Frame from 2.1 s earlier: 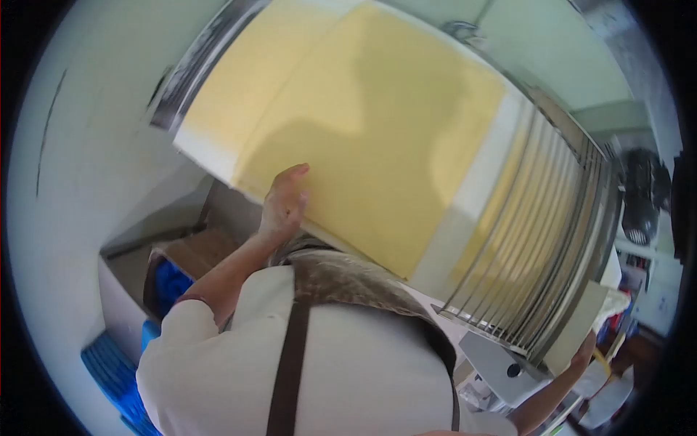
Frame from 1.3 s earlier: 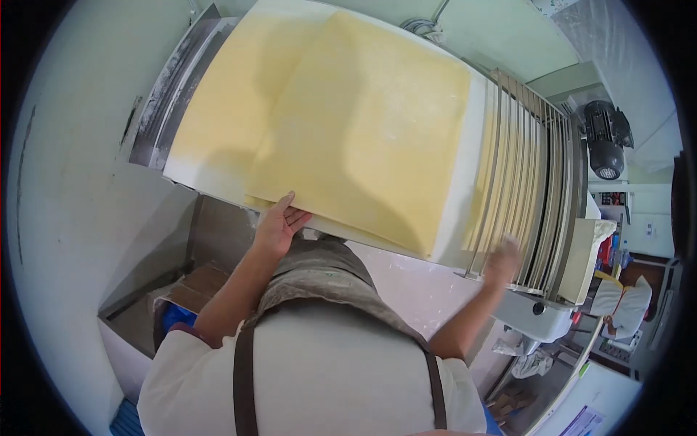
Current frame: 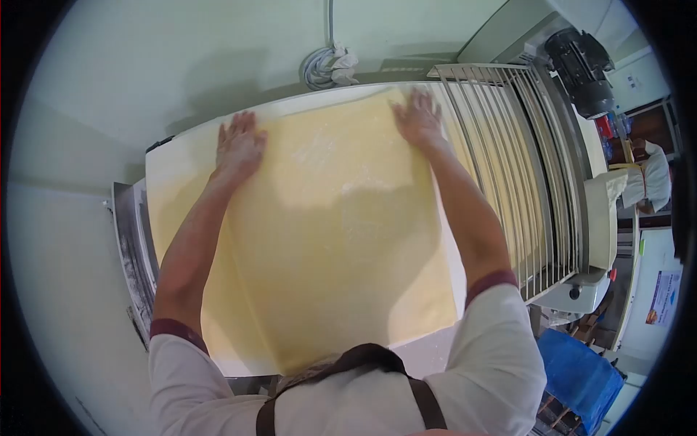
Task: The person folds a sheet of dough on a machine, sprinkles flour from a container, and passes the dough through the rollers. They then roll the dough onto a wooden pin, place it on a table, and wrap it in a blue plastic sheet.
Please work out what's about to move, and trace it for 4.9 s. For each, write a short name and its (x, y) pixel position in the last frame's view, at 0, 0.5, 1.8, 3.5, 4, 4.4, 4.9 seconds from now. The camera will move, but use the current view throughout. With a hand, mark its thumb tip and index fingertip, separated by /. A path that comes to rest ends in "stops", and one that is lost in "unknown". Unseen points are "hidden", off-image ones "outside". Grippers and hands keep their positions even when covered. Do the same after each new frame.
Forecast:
yellow dough sheet: (338, 223) (379, 213) (346, 252) hidden (312, 293) (332, 279) (332, 276)
left hand: (269, 134)/(259, 111) (415, 80)/(401, 89) (413, 318)/(432, 291) unknown
right hand: (387, 109)/(409, 90) (424, 157)/(415, 150) (453, 337)/(462, 323) unknown

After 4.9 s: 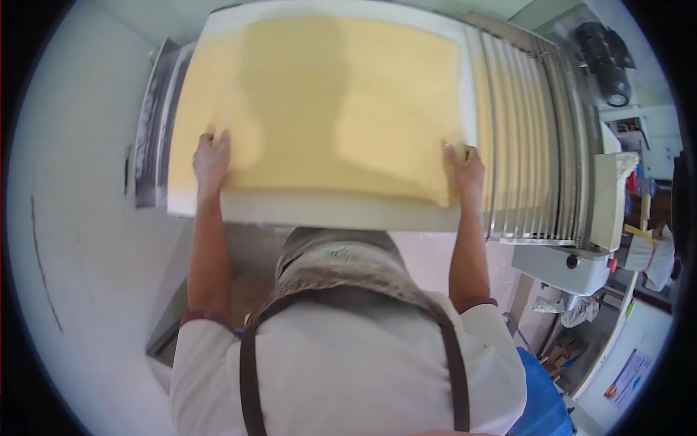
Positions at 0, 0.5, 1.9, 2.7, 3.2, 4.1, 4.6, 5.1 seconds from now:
yellow dough sheet: (338, 109) (358, 109) (353, 118) (341, 112) (345, 111) (413, 107) stops
left hand: (227, 132)/(210, 133) (266, 45)/(253, 30) (471, 142)/(467, 113) (260, 154)/(233, 135) (326, 145)/(294, 127) (546, 312)/(547, 304) (564, 295)/(558, 295) (564, 297)/(556, 293)
right hand: (448, 145)/(467, 145) (448, 83)/(449, 91) (613, 187)/(607, 183) (471, 163)/(474, 154) (533, 238)/(533, 222) (610, 241)/(603, 235) (612, 248)/(606, 242) (608, 282)/(610, 280)

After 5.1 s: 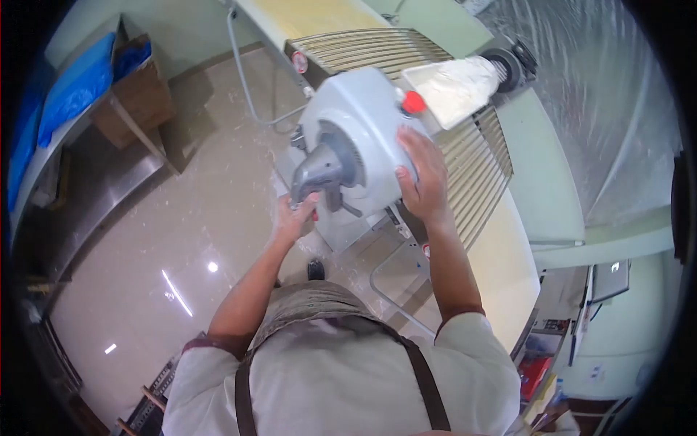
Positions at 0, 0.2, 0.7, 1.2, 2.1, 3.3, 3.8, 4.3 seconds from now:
gray dough sheeter adjustment lever: (316, 174) (318, 173) (322, 175) (312, 177) (316, 172) (299, 189) (310, 172) (315, 173)
left hand: (316, 197)/(310, 202) (312, 195)/(308, 203) (307, 194)/(309, 206) (317, 199)/(311, 210) (310, 197)/(303, 192) (301, 189)/(298, 195) (307, 194)/(301, 194) (307, 193)/(295, 190)
right hand: (410, 161)/(412, 139) (429, 152)/(433, 134) (398, 162)/(399, 135) (309, 76)/(325, 79) (332, 96)/(337, 71) (474, 236)/(479, 225) (440, 167)/(425, 158) (450, 167)/(433, 154)

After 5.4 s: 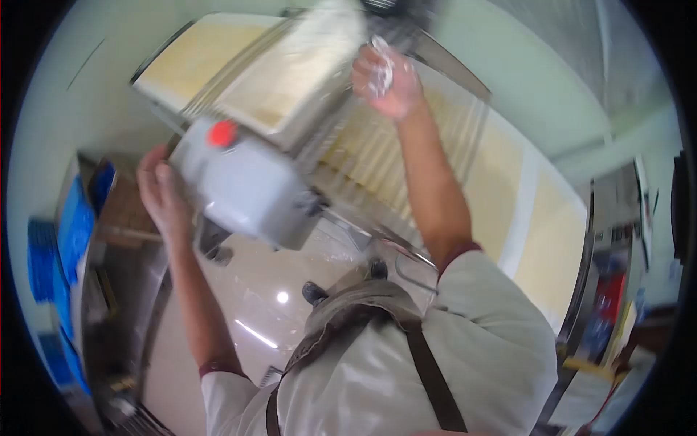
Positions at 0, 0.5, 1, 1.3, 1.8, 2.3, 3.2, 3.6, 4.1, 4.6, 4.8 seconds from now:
yellow dough sheet: (365, 158) (365, 158) (365, 158) (365, 158) (365, 158) (365, 158) (439, 188) (421, 158) (421, 146) (421, 146) (480, 210)
gray dough sheeter adjustment lever: (215, 238) (215, 238) (215, 238) (215, 238) (215, 238) (215, 238) (215, 238) (215, 238) (226, 224) (210, 230) (213, 233)
left hand: (167, 167)/(163, 152) (173, 134)/(170, 119) (180, 136)/(176, 124) (186, 130)/(182, 118) (188, 121)/(183, 111) (186, 125)/(182, 115) (193, 133)/(194, 124) (194, 235)/(207, 218) (221, 248)/(214, 245) (194, 253)/(190, 219) (168, 156)/(165, 134)
right hand: (381, 51)/(385, 71) (590, 285)/(593, 289) (569, 269)/(571, 269) (580, 263)/(579, 257) (589, 277)/(591, 272) (526, 208)/(539, 205) (501, 247)/(517, 232) (478, 249)/(499, 240) (453, 238)/(467, 226) (445, 218)/(453, 202) (455, 204)/(467, 189)

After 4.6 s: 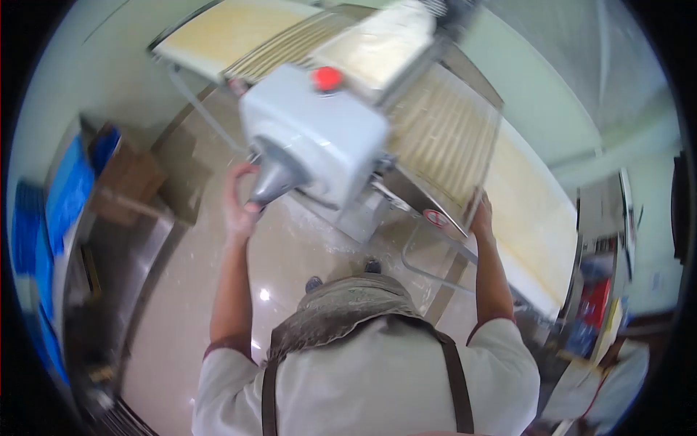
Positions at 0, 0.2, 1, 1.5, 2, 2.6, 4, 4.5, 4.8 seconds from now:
yellow dough sheet: (474, 169) (497, 196) (473, 183) (473, 183) (439, 169) (427, 149) (441, 135) stops
left hand: (259, 198)/(249, 165) (272, 78)/(263, 61) (280, 67)/(271, 65) (268, 70)/(260, 66) (280, 68)/(269, 66) (287, 66)/(281, 64) (293, 81)/(285, 64) (275, 209)/(265, 205) (272, 206)/(262, 202)
right hand: (470, 200)/(476, 187) (478, 189)/(487, 177) (467, 129)/(466, 112) (511, 142)/(519, 138) (525, 166)/(540, 164) (482, 173)/(482, 161) (387, 147)/(382, 136) (405, 127)/(385, 126) (405, 126)/(383, 124)

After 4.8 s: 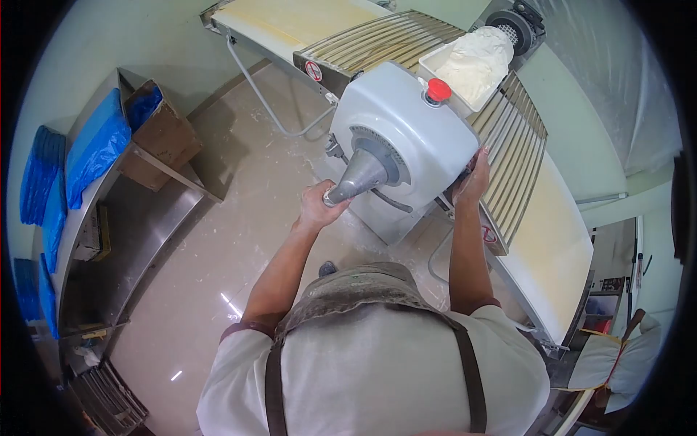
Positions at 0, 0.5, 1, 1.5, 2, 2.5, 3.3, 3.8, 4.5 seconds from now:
yellow dough sheet: (376, 49) (376, 49) (376, 49) (289, 7) outside (284, 1) outside outside (338, 0)
left hand: (348, 198)/(338, 193) (345, 198)/(338, 190) (318, 191)/(325, 173) (294, 23)/(298, 14) outside outside outside/(284, 4) outside (363, 4)/(364, 8)
right hand: (487, 149)/(468, 143) (477, 91)/(478, 80) (430, 87)/(437, 90) (527, 22)/(532, 35) (322, 5)/(329, 6) (338, 3)/(342, 8) (274, 10)/(281, 13) (274, 10)/(282, 13) (304, 22)/(309, 26)

